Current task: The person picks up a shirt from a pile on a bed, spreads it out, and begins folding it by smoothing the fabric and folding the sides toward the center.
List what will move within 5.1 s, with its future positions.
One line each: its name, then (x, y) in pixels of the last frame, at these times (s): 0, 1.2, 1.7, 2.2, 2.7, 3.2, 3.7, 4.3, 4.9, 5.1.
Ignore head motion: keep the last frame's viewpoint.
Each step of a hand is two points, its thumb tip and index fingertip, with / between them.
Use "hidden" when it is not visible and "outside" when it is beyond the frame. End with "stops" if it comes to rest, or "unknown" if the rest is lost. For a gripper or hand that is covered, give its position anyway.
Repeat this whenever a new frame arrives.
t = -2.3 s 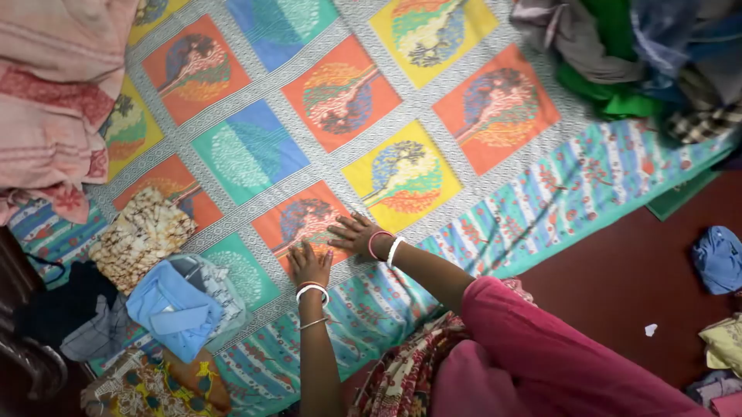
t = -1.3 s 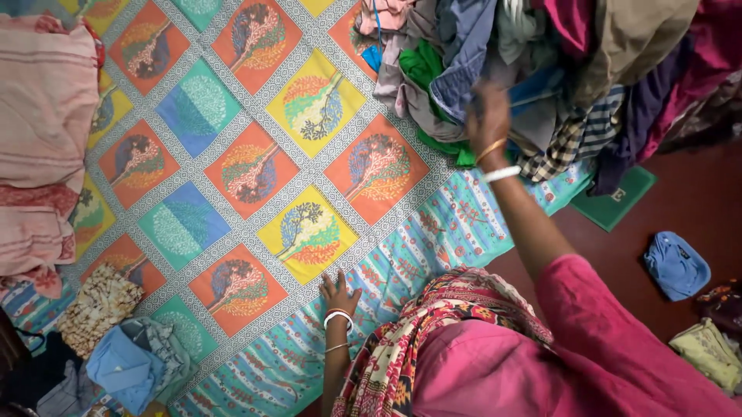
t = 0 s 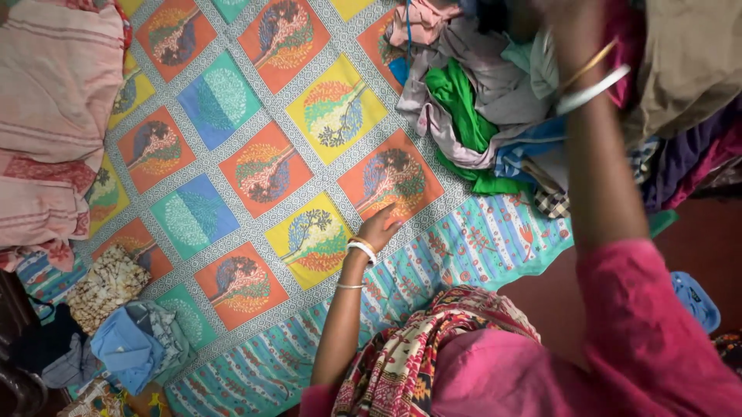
pale pink button-up shirt: (481, 93) (332, 136) (165, 249) (153, 260) (250, 221) (287, 201) (325, 190) (270, 187) (325, 180) (325, 177)
bright green garment: (461, 122) (473, 136) (478, 152) (469, 141) (490, 133) (387, 182) stops
blue-grey garment: (499, 14) (437, 12) stops
left hand: (402, 223)/(395, 201) (259, 156)/(265, 144) (198, 245)/(198, 230) (130, 294)/(124, 273) (170, 228)/(154, 211) (240, 216)/(245, 203) (317, 235)/(293, 221) (60, 266)/(51, 250) (290, 267)/(278, 268) (290, 264)/(287, 269)
right hand: (530, 54)/(536, 32) (475, 165)/(480, 129) (516, 106)/(529, 82) (478, 163)/(470, 160) (461, 176)/(457, 163) (310, 206)/(296, 166) (304, 166)/(277, 155) (310, 46)/(302, 24) (384, 223)/(369, 197) (393, 245)/(383, 211)

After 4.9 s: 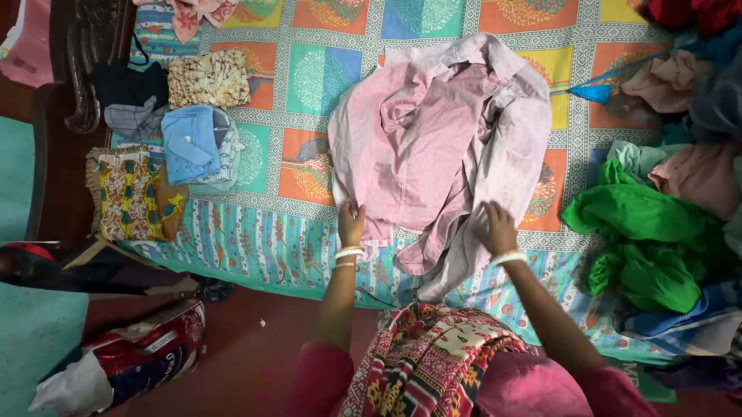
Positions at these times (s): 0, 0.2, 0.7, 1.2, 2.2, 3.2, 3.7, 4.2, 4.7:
pale pink button-up shirt: (441, 151) (441, 148) (450, 152) (454, 144) (447, 147) (446, 162) (457, 169) (477, 185) (483, 181)
left hand: (366, 202)/(354, 195) (367, 199)/(358, 200) (323, 194)/(327, 193) (369, 206)/(363, 204) (340, 194)/(338, 194) (380, 210)/(368, 204) (400, 242)/(405, 225) (417, 235)/(415, 233) (422, 196)/(422, 199)
right hand: (474, 228)/(483, 199) (466, 251)/(482, 218) (601, 224)/(606, 217) (436, 250)/(433, 235) (503, 249)/(503, 247) (472, 245)/(476, 240) (463, 293)/(457, 265) (482, 225)/(493, 207) (463, 213)/(468, 189)

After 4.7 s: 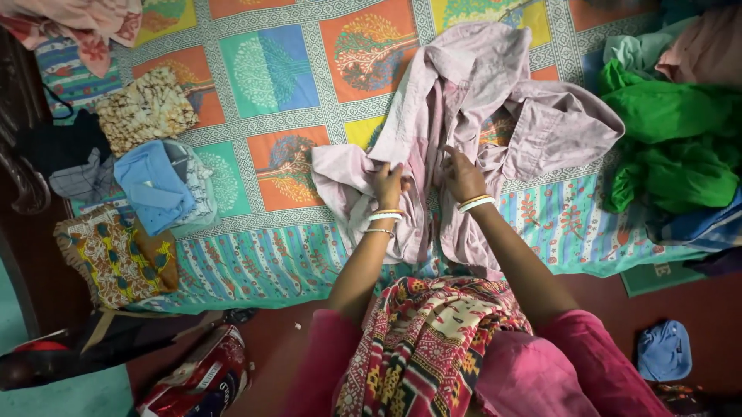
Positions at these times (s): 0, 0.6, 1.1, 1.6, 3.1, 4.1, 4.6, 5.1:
left hand: (403, 165)/(403, 168) (419, 168)/(411, 149) (429, 185)/(423, 171) (426, 187)/(430, 173) (435, 170)/(432, 167) (435, 166)/(433, 165) (434, 160)/(433, 158) (406, 101)/(402, 97)
right hand: (448, 173)/(447, 147) (456, 196)/(451, 181) (446, 160)/(452, 157) (441, 161)/(450, 161) (441, 172)/(448, 170) (438, 169)/(445, 170) (445, 163)/(444, 164) (443, 198)/(451, 169)

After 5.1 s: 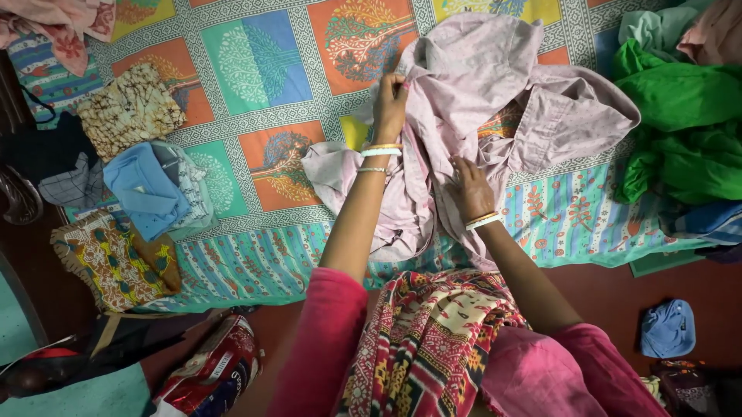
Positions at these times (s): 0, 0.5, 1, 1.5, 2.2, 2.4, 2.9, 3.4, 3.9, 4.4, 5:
left hand: (404, 86)/(399, 81) (420, 205)/(419, 196) (423, 211)/(424, 208) (422, 206)/(425, 202) (426, 207)/(428, 199) (428, 206)/(427, 200) (438, 218)/(438, 212) (449, 221)/(448, 218) stops
right hand: (448, 188)/(455, 157) (461, 220)/(461, 203) (496, 206)/(497, 198) (454, 187)/(467, 168) (459, 205)/(471, 200) (459, 206)/(471, 201) (473, 209)/(474, 203) (459, 224)/(460, 226) stops

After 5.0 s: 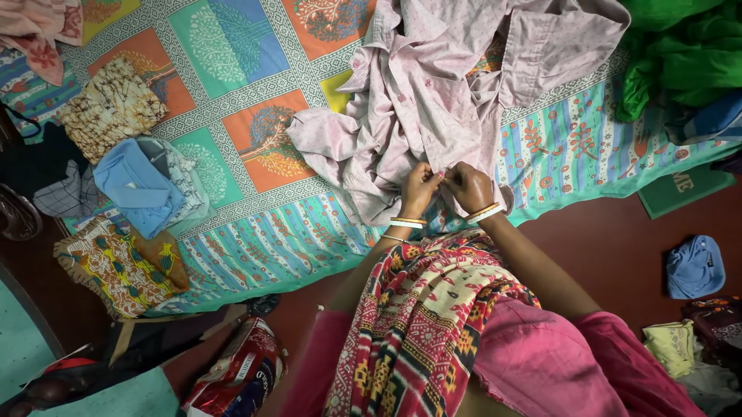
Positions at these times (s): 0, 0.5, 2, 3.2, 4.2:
left hand: (443, 174)/(437, 175) (442, 174)/(436, 171) (400, 124)/(397, 117) (415, 128)/(413, 125) (414, 132)/(413, 127)
right hand: (444, 180)/(452, 176) (450, 171)/(450, 174) (413, 127)/(416, 109) (421, 130)/(428, 126) (423, 134)/(425, 129)

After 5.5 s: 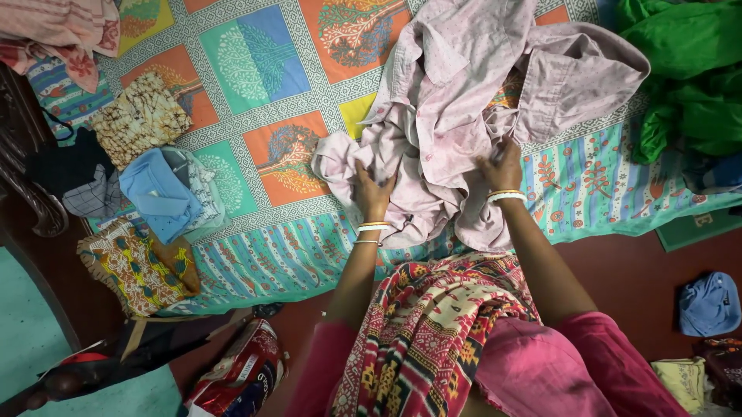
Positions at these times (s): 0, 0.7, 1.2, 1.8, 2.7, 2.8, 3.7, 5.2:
pale pink button-up shirt: (454, 122) (450, 83) (438, 84) (428, 94) (423, 96) (420, 95) (422, 101) (420, 105)
left hand: (391, 174)/(358, 160) (356, 107)/(339, 85) (382, 176)/(382, 165) (409, 204)/(418, 197) (422, 197)/(420, 195) (425, 196)/(424, 193) (435, 203)/(434, 200) (441, 194)/(436, 191)
right hand: (481, 157)/(503, 138) (490, 94)/(498, 77) (490, 183)/(492, 175) (470, 210)/(469, 200) (456, 194)/(460, 192) (454, 195)/(457, 194) (443, 203)/(451, 199) (444, 198)/(448, 193)

